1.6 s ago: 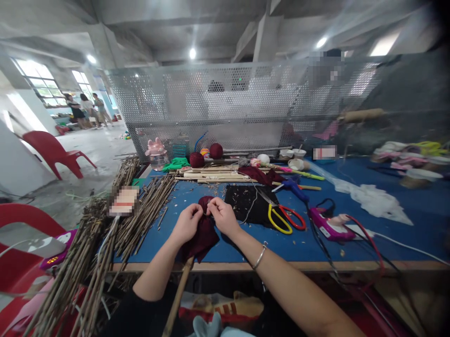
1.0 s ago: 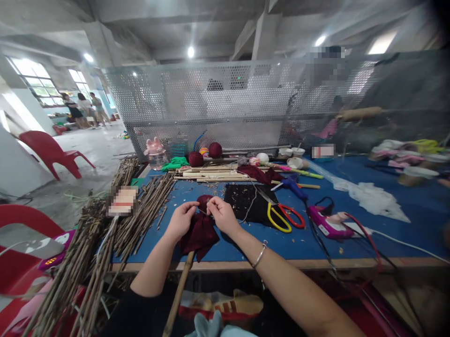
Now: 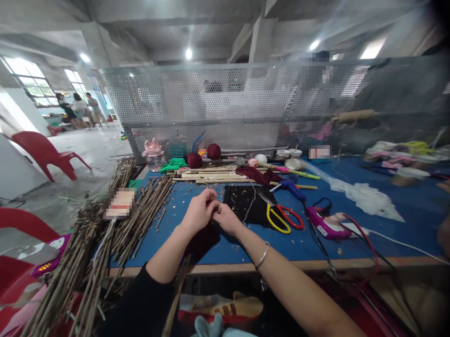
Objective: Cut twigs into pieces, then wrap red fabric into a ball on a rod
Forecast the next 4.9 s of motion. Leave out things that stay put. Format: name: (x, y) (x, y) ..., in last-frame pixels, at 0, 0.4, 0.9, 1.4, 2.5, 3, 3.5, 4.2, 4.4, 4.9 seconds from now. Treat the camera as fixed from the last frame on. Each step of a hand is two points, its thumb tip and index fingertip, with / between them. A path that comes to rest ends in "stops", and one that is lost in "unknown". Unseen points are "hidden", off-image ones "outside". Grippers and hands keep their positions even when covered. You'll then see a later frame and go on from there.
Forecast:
left hand: (216, 203)/(218, 198) (208, 210)/(210, 204) (199, 205)/(200, 209) (204, 213)/(204, 206) (196, 203)/(198, 207) (196, 199)/(199, 204) (199, 203)/(199, 210) (203, 204)/(206, 210) (203, 203)/(206, 209) (203, 216)/(206, 197)
right hand: (208, 215)/(212, 217) (209, 203)/(208, 211) (204, 207)/(203, 212) (206, 214)/(206, 212) (213, 213)/(213, 217) (213, 214)/(213, 216) (217, 217)/(218, 219) (202, 207)/(203, 211) (202, 215)/(204, 218) (205, 218)/(206, 215)

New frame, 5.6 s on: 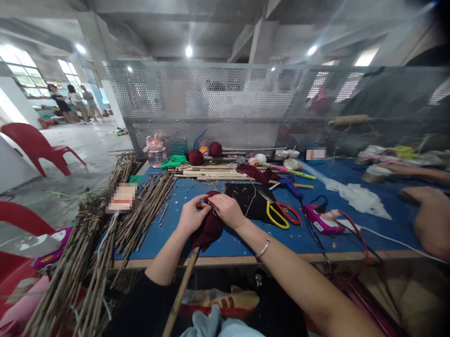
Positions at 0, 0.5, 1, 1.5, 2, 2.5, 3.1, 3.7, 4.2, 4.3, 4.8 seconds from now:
wooden rod with loose red fabric head: (207, 231) (206, 230) (206, 229) (204, 228) (204, 228) (206, 228) (207, 210) (209, 212) (209, 212) (209, 213) (206, 210)
thin white string: hidden hidden (214, 211) (217, 212) (224, 215) (222, 207) (220, 199) stops
left hand: (210, 206)/(209, 196) (210, 205)/(209, 206) (197, 203)/(198, 208) (196, 204)/(197, 207) (207, 203)/(207, 199) (204, 194)/(207, 194) (209, 179)/(207, 191) (215, 188)/(217, 192) (219, 189)/(216, 180) (221, 192)/(217, 179) (207, 181)/(208, 179)
right hand: (211, 203)/(208, 203) (211, 203)/(209, 205) (227, 212)/(226, 216) (228, 210)/(225, 212) (233, 216)/(224, 210) (219, 210)/(212, 197) (231, 201)/(218, 200) (223, 193)/(222, 194) (215, 183)/(210, 187) (217, 181)/(212, 183) (230, 196)/(225, 184)

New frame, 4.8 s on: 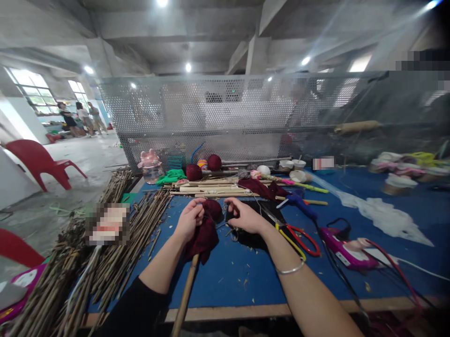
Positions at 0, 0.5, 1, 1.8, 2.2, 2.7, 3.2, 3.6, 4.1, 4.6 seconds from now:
thin white string: (221, 223) (209, 219) (211, 221) (215, 223) (204, 216) (191, 208) (204, 215) (203, 213) (205, 220) (207, 226)
left hand: (202, 203)/(204, 200) (201, 208)/(202, 197) (207, 207)/(208, 207) (210, 208)/(210, 207) (203, 205)/(204, 201) (174, 200)/(169, 195) (203, 218)/(207, 216) (202, 216)/(198, 223) (207, 213)/(207, 217) (205, 218)/(203, 206)
right hand: (230, 220)/(225, 204) (212, 221)/(213, 225) (208, 200)/(210, 195) (222, 195)/(223, 192) (200, 215)/(201, 213) (204, 212)/(203, 217) (206, 212)/(207, 217) (205, 214)/(206, 213) stops

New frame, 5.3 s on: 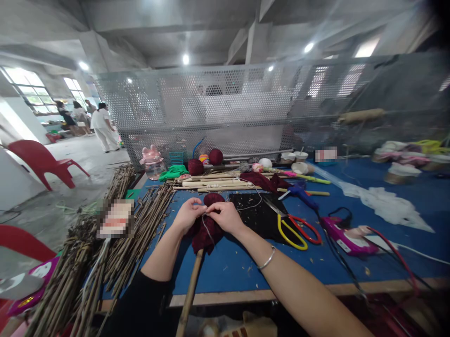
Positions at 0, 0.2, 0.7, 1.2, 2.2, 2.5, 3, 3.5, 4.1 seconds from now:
thin white string: (206, 223) (207, 224) (209, 222) (210, 223) (207, 221) (205, 212) (207, 210) (210, 208) (210, 198)
left hand: (209, 207)/(201, 204) (209, 208)/(203, 205) (209, 206)/(207, 202) (212, 211)/(206, 201) (210, 207)/(209, 211) (202, 198)/(201, 206) (208, 207)/(207, 208) (194, 192)/(199, 201) (191, 192)/(192, 201)
right hand: (208, 212)/(205, 213) (208, 211)/(206, 208) (211, 208)/(209, 210) (211, 210)/(207, 211) (211, 210)/(208, 212) (210, 211)/(208, 213) (211, 210)/(209, 212) (218, 198)/(223, 190) (227, 194)/(238, 203)

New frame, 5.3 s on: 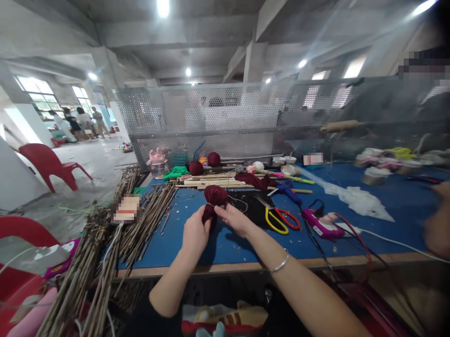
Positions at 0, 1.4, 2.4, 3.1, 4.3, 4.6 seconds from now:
wooden rod with loose red fabric head: (210, 217) (214, 237) (218, 231) (218, 208) (219, 205) (214, 207)
thin white string: (212, 207) hidden hidden hidden (233, 218) (233, 218)
right hand: (216, 206)/(214, 203) (221, 210)/(221, 215) (218, 205)/(217, 206) (220, 189)/(220, 197) (224, 185)/(223, 195) (217, 190)/(222, 199)

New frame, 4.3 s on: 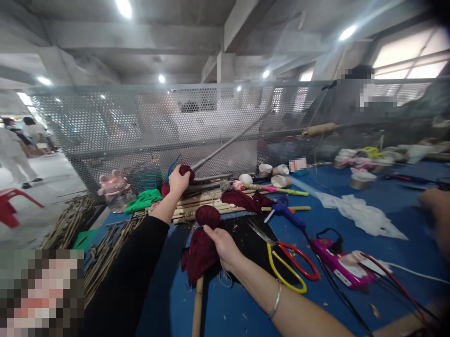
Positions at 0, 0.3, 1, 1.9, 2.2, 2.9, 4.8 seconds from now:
gray rod with red ball head: (186, 174) (185, 193) (187, 253) (213, 244) (209, 248) (189, 259) (192, 264)
gray rod with red ball head: (166, 190) (166, 190) (166, 190) (162, 184) (135, 208) (154, 237) (140, 255)
left hand: (188, 172)/(181, 165) (179, 183)/(177, 181) (189, 252)/(187, 229) (169, 190)/(157, 175) (145, 202)/(127, 195) (130, 230)/(158, 222) (191, 289)/(181, 236)
right hand: (206, 226)/(206, 239) (197, 232)/(205, 245) (198, 251)/(195, 230) (211, 233)/(207, 226) (210, 233)/(204, 228) (196, 240)/(192, 231) (209, 226)/(190, 237)

